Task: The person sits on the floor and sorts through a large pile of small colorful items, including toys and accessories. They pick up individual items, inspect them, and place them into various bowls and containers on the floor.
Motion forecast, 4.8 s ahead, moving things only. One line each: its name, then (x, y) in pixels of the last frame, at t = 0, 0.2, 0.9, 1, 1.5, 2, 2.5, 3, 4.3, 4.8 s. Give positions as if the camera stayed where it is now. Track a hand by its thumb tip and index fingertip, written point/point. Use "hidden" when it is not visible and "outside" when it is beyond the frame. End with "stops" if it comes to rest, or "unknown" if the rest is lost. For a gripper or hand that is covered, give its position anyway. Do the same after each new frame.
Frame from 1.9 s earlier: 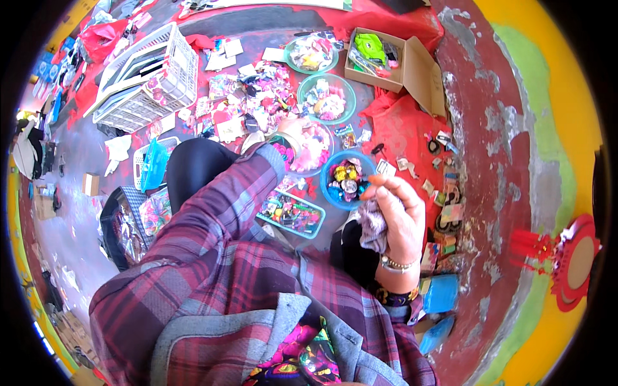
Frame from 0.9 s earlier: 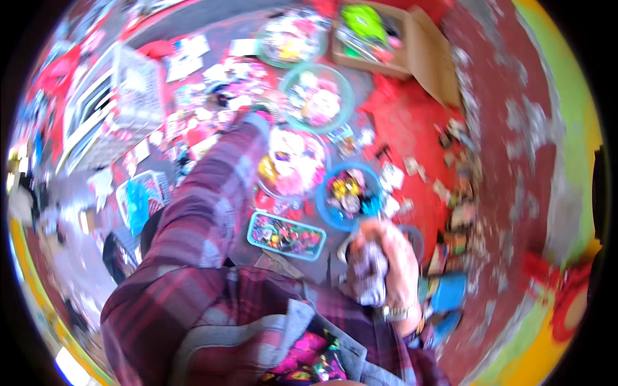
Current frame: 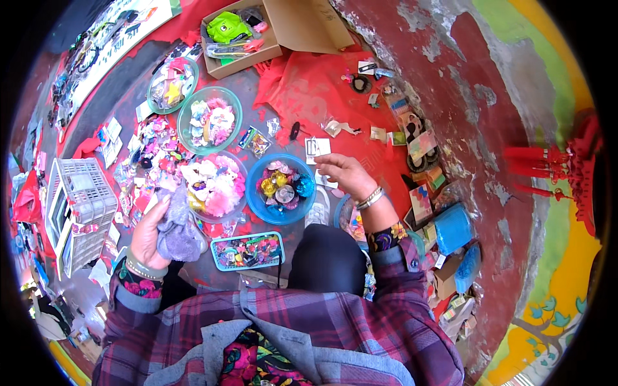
fuzzy purple cloth: (180, 232) (175, 217) (162, 195) (163, 193) (172, 187) (170, 183) (170, 183) (170, 183) (171, 199) (173, 212)
white card with black hair clip: (367, 67) (367, 67) (367, 67) (367, 67) (367, 67) (365, 62) (338, 67) (300, 90) stops
clear plastic bag of accessories: hidden hidden hidden hidden hidden hidden hidden hidden (351, 114) (344, 131)
pink tulle hair accessory: hidden hidden hidden hidden hidden hidden (365, 67) (363, 72) (314, 110) (312, 112)
small pink flower clip: (348, 77) (348, 77) (348, 77) (348, 77) (348, 77) (321, 91) (316, 101) stops
left hand: (164, 198)/(177, 190) (159, 188)/(173, 182) (147, 170)/(161, 175) (149, 168)/(163, 173) (159, 163)/(173, 167) (160, 160)/(171, 162) (159, 161)/(168, 164) (160, 160)/(168, 162) (159, 175)/(170, 177) (159, 187)/(170, 187)
right hand: (322, 167)/(317, 160) (326, 126)/(322, 125) (307, 39)/(307, 44) (307, 31)/(306, 39) (307, 41)/(310, 46) (357, 76)/(359, 77) (364, 68)/(370, 71) (364, 79)/(369, 79) (359, 127)/(363, 122) (397, 147)/(400, 145)

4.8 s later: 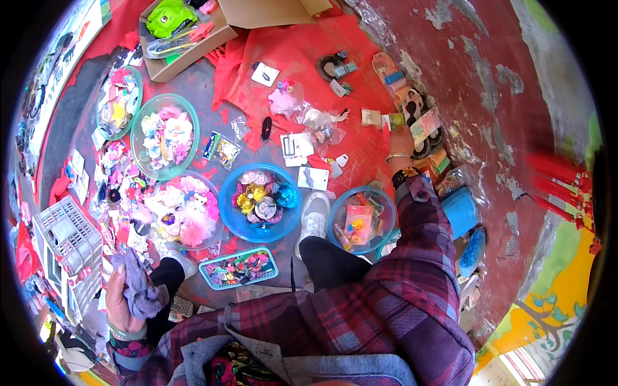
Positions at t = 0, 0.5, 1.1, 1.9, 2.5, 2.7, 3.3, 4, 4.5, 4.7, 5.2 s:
fuzzy purple cloth: (142, 288) (145, 288) (143, 291) (157, 345) (151, 336) (142, 321) (73, 308) (84, 325) (97, 325) (93, 327) (92, 327)
white accessory card: hidden hidden hidden (136, 313) (138, 322) (112, 298) (76, 149) (235, 120) (259, 164) (229, 152) (170, 153)
small green packet: (393, 122) (389, 125) hidden hidden hidden hidden hidden hidden (362, 142) stops
left hand: (118, 266)/(129, 259) (121, 265)/(132, 261) (126, 278)/(133, 263) (127, 333)/(130, 308) (115, 325)/(123, 312) (103, 306)/(107, 292) (44, 298)/(45, 291) (49, 311)/(47, 302) (60, 308)/(61, 295) (61, 310)/(63, 298) (61, 307)/(65, 299)
right hand: (393, 129)/(396, 127) (385, 116)/(386, 130) (357, 117)/(362, 108) (141, 304)/(139, 295) (123, 315)/(134, 308) (125, 289)/(132, 276) (92, 156)/(91, 142) (250, 123)/(246, 119) (267, 160)/(269, 161) (237, 146)/(240, 147) (177, 149)/(179, 146)

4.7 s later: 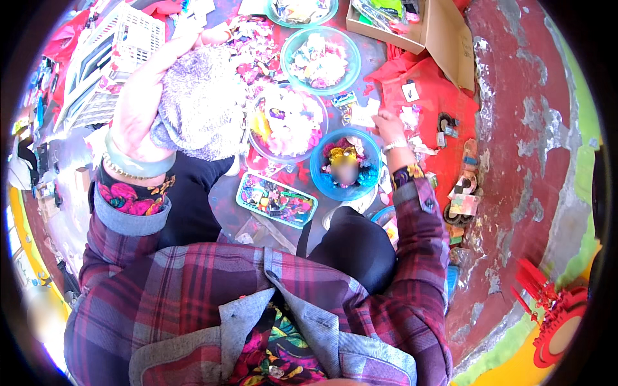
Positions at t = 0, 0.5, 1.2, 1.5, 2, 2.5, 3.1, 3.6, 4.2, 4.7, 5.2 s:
fuzzy purple cloth: (203, 104) (198, 102) (152, 105) (147, 120) (166, 174) (159, 178) (231, 179) (290, 159) (292, 162) (279, 168) (280, 166)
white accessory card: (363, 115) (319, 74) (344, 75) (333, 66) (312, 41) hidden hidden hidden hidden hidden hidden
left hand: (186, 40)/(219, 37) (181, 41)/(211, 42) (127, 56)/(153, 42) (126, 67)/(151, 60) (169, 103)/(197, 128) (163, 101)/(192, 129) (222, 99)/(246, 122) (291, 99)/(312, 113) (298, 107)/(315, 122) (290, 108)/(305, 120) (289, 107)/(304, 119)
right hand: (373, 116)/(373, 119) (329, 78)/(328, 77) (351, 82)/(352, 83) (343, 69)/(347, 69) (319, 40)/(318, 46) (336, 42)/(338, 42) (395, 183)/(391, 182) (410, 151)/(423, 162) (423, 178)/(430, 162) (425, 175)/(425, 159) (436, 209)/(432, 207)

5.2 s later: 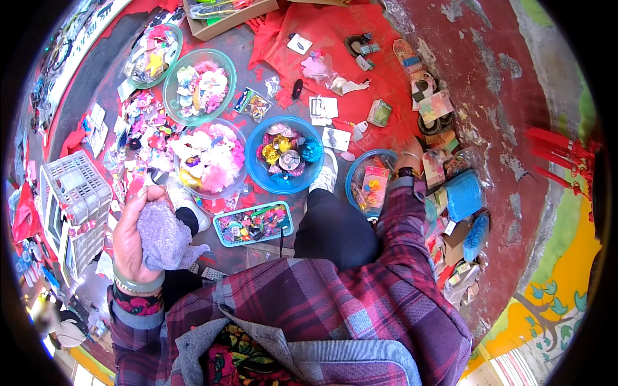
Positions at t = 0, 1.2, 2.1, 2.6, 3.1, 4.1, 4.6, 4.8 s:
fuzzy purple cloth: (165, 237) (168, 206) (158, 187) (156, 188) (154, 185) (152, 210) (165, 230) (176, 235)
ring of dark hair ties: (357, 45) (357, 45) (357, 45) (357, 45) (357, 45) (375, 74) (438, 119) (438, 119)
small blue striped packet: (370, 49) (370, 49) (368, 62) (367, 69) (372, 78) (381, 95) (387, 142) (357, 140)
left hand: (140, 191)/(156, 190) (149, 168)/(166, 167) (142, 151)/(156, 151) (140, 152)/(153, 153) (137, 148)/(151, 150) (132, 169)/(146, 167) (142, 190)/(156, 188) (152, 199)/(170, 196)
right hand: (410, 130)/(406, 130) (366, 72)/(377, 68) (363, 59)/(364, 53) (372, 53)/(375, 54) (367, 46)/(365, 42) (382, 77)/(381, 81) (394, 129)/(395, 123) (370, 131)/(368, 104)

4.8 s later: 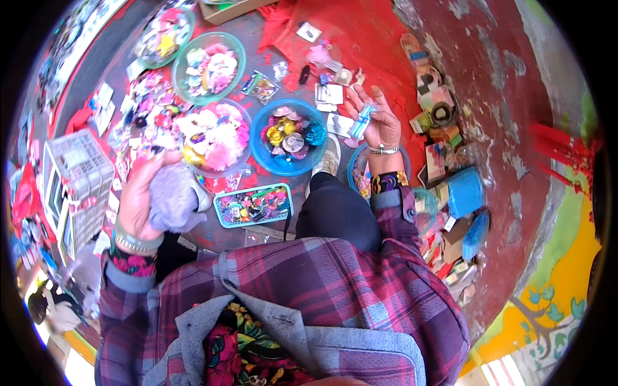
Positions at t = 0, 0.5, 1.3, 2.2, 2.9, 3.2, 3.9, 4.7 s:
fuzzy purple cloth: (176, 198) (216, 222) (196, 217) (195, 196) (179, 218) (182, 210) (197, 208) (209, 189)
small blue striped packet: (362, 122) (211, 165) (435, 204) (355, 228) hidden hidden hidden hidden
hair clip card with yellow label: hidden hidden hidden hidden hidden hidden (337, 102) (215, 132)
left hand: (156, 160)/(174, 158) (209, 182)/(221, 166) (186, 177)/(202, 163) (184, 160)/(199, 153) (166, 171)/(182, 164) (168, 164)/(184, 159) (195, 166)/(206, 154) (192, 149)/(210, 150)
right hand: (375, 114)/(374, 88) (211, 148)/(162, 111) (443, 192)/(434, 194) (373, 228)/(375, 230) (361, 117)/(366, 116) (359, 121)/(364, 120) (344, 112)/(348, 109) (279, 117)/(276, 110)

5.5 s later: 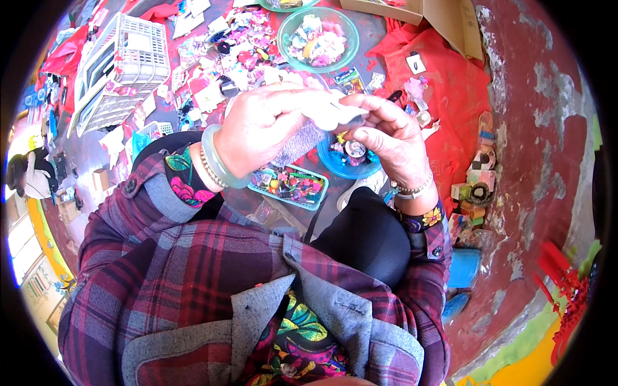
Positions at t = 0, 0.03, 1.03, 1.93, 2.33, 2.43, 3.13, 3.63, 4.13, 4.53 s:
fuzzy purple cloth: (297, 143) (299, 143) (274, 149) (251, 219) (211, 228) (196, 222) (152, 121) (223, 167) (285, 122) (284, 117)
white card with black hair clip: (416, 64) (416, 64) (416, 64) (416, 64) (416, 64) (416, 64) (416, 64) (416, 64) (416, 59) (427, 58)
hair clip card with yellow label: (335, 114) (330, 106) (442, 179) (395, 74) (340, 30) (322, 31) hidden hidden hidden hidden
left hand: (306, 112)/(327, 100) (308, 113)/(327, 102) (297, 105)/(312, 101) (278, 173)/(298, 169) (226, 192)/(253, 174) (204, 196)/(227, 169) (172, 174)/(187, 150) (238, 152)/(268, 135) (276, 114)/(300, 104) (272, 111)/(296, 98)
right hand: (355, 134)/(347, 101) (356, 134)/(349, 103) (442, 193)/(441, 186) (403, 83)/(400, 82) (345, 34)/(345, 33) (327, 32)/(329, 32) (408, 14)/(405, 15) (446, 122)/(445, 124) (411, 71)/(420, 66) (426, 67)/(424, 68)

